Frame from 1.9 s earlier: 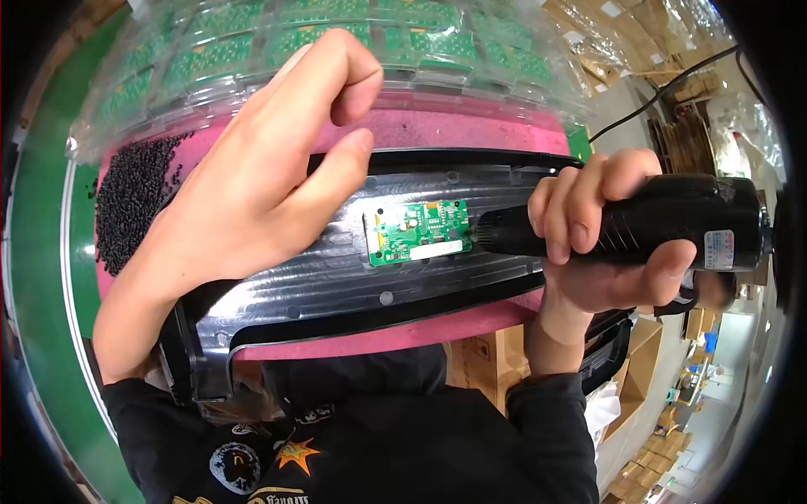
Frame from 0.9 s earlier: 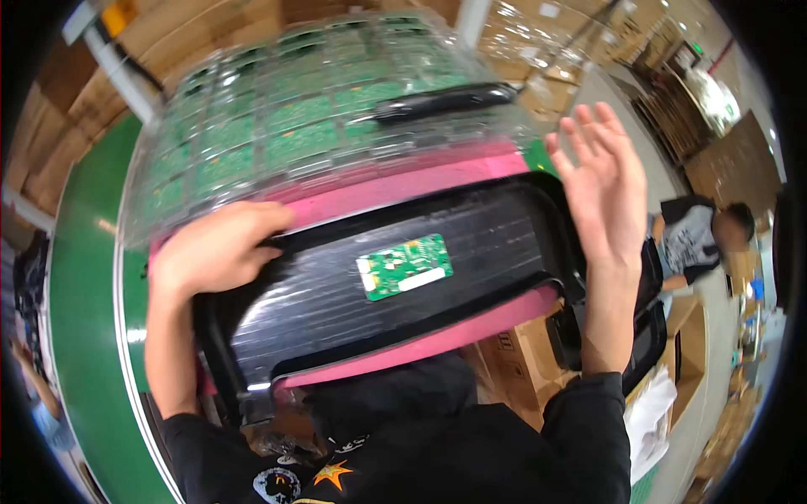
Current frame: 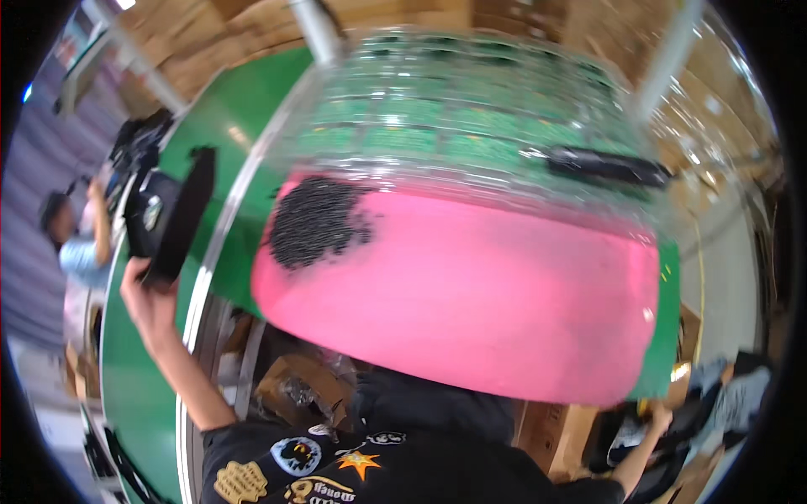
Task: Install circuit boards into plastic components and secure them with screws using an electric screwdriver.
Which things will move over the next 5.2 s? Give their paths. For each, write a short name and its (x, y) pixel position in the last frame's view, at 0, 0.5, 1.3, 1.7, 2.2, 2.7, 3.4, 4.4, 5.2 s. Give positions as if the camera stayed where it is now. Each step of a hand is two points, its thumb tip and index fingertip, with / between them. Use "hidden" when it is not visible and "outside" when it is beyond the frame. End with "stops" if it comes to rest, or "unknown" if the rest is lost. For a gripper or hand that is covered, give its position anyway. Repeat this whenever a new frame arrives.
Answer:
black electric screwdriver: (605, 166) (605, 166) (605, 166) (605, 166) (605, 166) (605, 166) (605, 166) (605, 166) (638, 137)
black plastic panel with circuit board: (166, 217) (151, 232) (143, 256) stops
black plastic panel: (637, 435) (676, 392) (481, 317) (471, 314) (493, 319) stops
green circuit board: hidden hidden hidden hidden (500, 127) (547, 254) (517, 311) stops
left hand: (132, 260)/(138, 253) (138, 229)/(124, 231) (440, 256)/(448, 240) (436, 242)/(438, 240) (467, 193)/(465, 153) (506, 249)/(522, 229) (467, 322)/(495, 278) (472, 328)/(490, 281) (499, 295)/(500, 261)
right hand: (649, 394)/(647, 402) (705, 377)/(711, 374) (563, 157)/(561, 140) (502, 79)/(504, 60) (535, 141)/(529, 122) (592, 289)/(611, 240) (554, 339)/(564, 295) (559, 337)/(575, 279) (620, 169)/(664, 130)

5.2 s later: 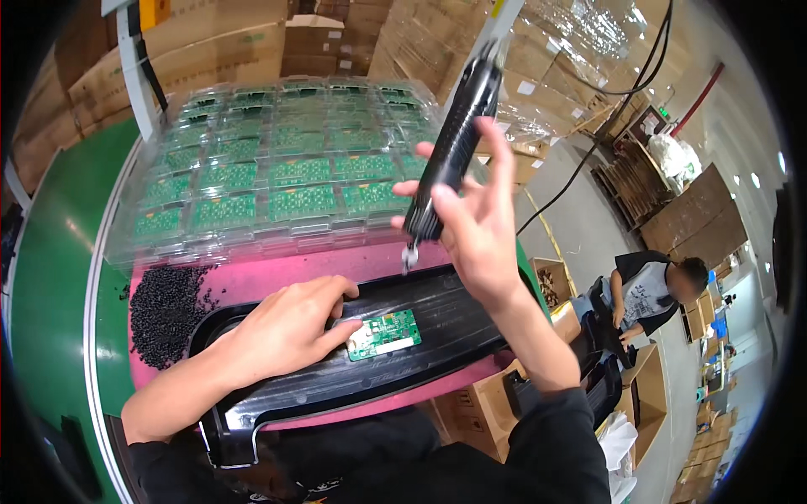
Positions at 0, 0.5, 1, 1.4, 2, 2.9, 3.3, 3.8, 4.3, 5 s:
black electric screwdriver: (454, 145) (476, 200) (517, 266) (543, 303) (516, 296) (507, 257) (500, 258) (493, 258) (509, 288) (486, 281)
left hand: (360, 329)/(350, 298) (360, 318)/(348, 297) (349, 324)/(355, 319) (363, 330)/(368, 318) (366, 338)/(360, 322) (352, 357)/(356, 341) (329, 353)/(338, 345) (328, 349)/(337, 343) (364, 323)/(364, 310) (357, 313)/(362, 295)
right hand: (437, 182)/(479, 131) (388, 274)/(476, 190) (522, 255)/(484, 176) (584, 313)/(545, 182) (567, 298)/(522, 182) (488, 251)/(471, 204) (455, 271)/(451, 227) (450, 258)/(456, 198) (550, 297)/(514, 164) (547, 278)/(498, 165)

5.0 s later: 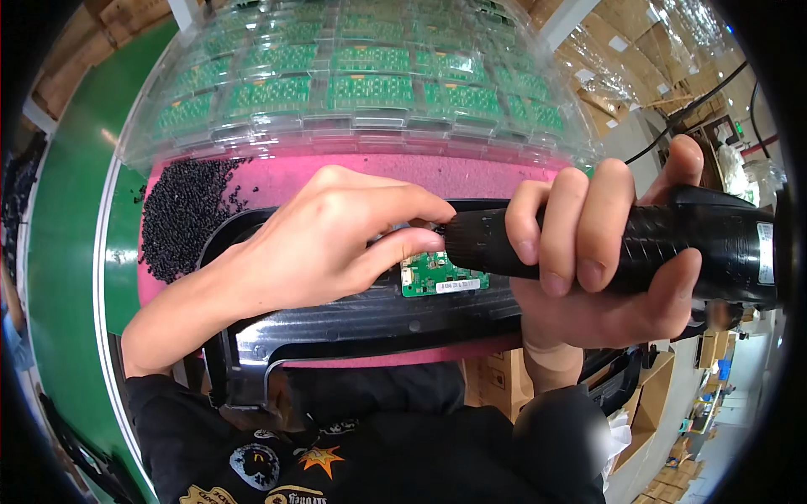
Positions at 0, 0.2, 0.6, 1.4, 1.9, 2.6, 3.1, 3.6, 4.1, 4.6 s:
black electric screwdriver: (624, 246) (615, 246) (593, 216) (562, 183) (579, 183) (617, 292) (577, 272) (560, 266) (555, 248) (582, 286)
left hand: (424, 239)/(435, 217) (421, 239)/(424, 222) (413, 194)/(407, 182) (370, 233)/(376, 222) (388, 246)/(384, 236) (426, 266)/(428, 254) (424, 218)/(386, 220) (415, 239)/(419, 224) (402, 245)/(414, 226) (387, 265)/(395, 250)
right hand: (711, 276)/(688, 99) (694, 267)/(665, 102) (598, 214)/(552, 103) (445, 200)/(471, 135) (535, 181)/(511, 102) (705, 353)/(707, 184) (529, 326)/(534, 186) (452, 333)/(469, 206) (459, 329)/(457, 199) (567, 349)/(533, 175)

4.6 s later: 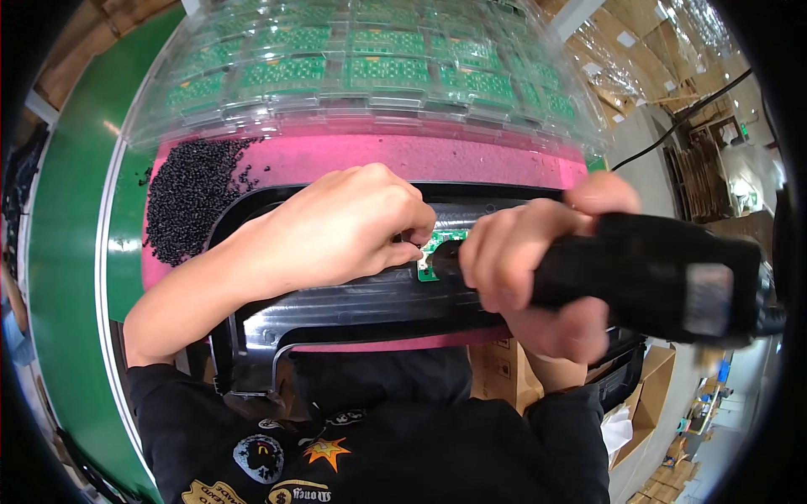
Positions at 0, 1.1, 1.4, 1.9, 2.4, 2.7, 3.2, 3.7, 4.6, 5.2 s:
black electric screwdriver: (599, 271) (631, 258) (625, 256) (591, 183) (562, 171) stops
black plastic panel: (429, 265) (429, 265) (429, 265) (429, 265) (440, 251) (167, 66) (47, 312) (50, 316) (59, 359) (59, 359)
black plastic panel: hidden hidden hidden hidden hidden (601, 339) (603, 328) (669, 291) (454, 258) (443, 266)
green circuit board: (451, 255) (451, 255) (451, 255) (451, 255) (432, 249) (123, 131) (41, 323) (49, 322) (55, 370) (55, 370)
left hand: (404, 248)/(412, 233) (428, 242)/(450, 220) (438, 234)/(458, 212) (344, 196)/(357, 149) (249, 211)/(244, 195) (58, 323)/(44, 302) (47, 321)/(52, 312) (59, 283)/(49, 315) (381, 214)/(398, 186) (384, 203)/(400, 182)
right hand: (604, 320)/(561, 153) (643, 265)/(627, 177) (615, 269)/(593, 183) (630, 148)/(611, 151) (682, 262)/(693, 235) (637, 289)/(649, 290) (593, 304)/(597, 308) (621, 334)/(624, 332) (545, 47)/(548, 26) (537, 39)/(527, 11)

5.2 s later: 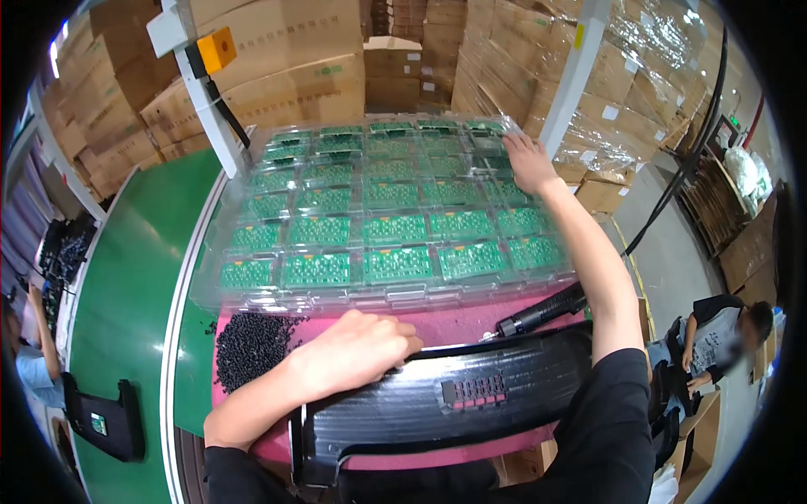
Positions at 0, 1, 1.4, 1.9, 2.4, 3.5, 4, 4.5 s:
black electric screwdriver: (545, 311) (545, 311) (545, 311) (545, 311) (545, 311) (556, 281) (581, 269) (580, 365)
green circuit board: hidden (491, 367) (474, 386) stops
left hand: (399, 363)/(410, 346) (452, 377)/(464, 316) (432, 408)/(449, 366) (429, 408)/(444, 368) (438, 404)/(446, 367) (292, 315)/(298, 307) (321, 325)/(327, 320) (444, 386)/(453, 374)
right hand: (520, 167)/(507, 141) (523, 378)/(540, 336) (506, 399)/(510, 361) (505, 399)/(506, 362) (512, 398)/(509, 358) (590, 267)/(608, 246) (632, 251)/(581, 214) (684, 361)/(627, 310)

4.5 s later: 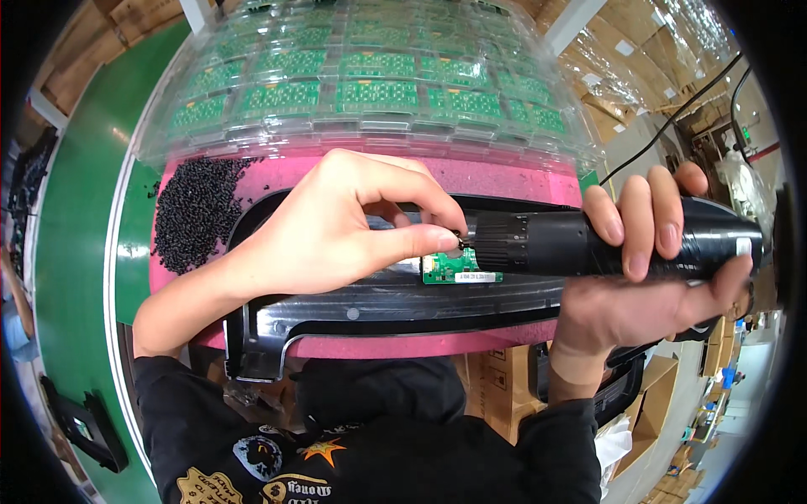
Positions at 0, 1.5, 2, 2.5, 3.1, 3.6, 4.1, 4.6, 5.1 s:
black electric screwdriver: (618, 242) (605, 243) (607, 243) (614, 214) (603, 206) (591, 238) (577, 215) (553, 197) (558, 215)
left hand: (436, 244)/(450, 229) (414, 257)/(433, 244) (427, 250)/(432, 237) (412, 285)/(409, 271) (400, 282)/(388, 270) (427, 263)/(430, 240) (400, 223)/(405, 209) (408, 241)/(398, 227) (406, 250)/(400, 234)
right hand: (749, 260)/(698, 165) (739, 299)/(683, 212) (723, 285)/(655, 200) (686, 202)/(613, 170) (674, 198)/(589, 162) (734, 268)/(680, 192) (694, 234)/(576, 160) (644, 180)/(528, 152) (685, 227)/(583, 163)

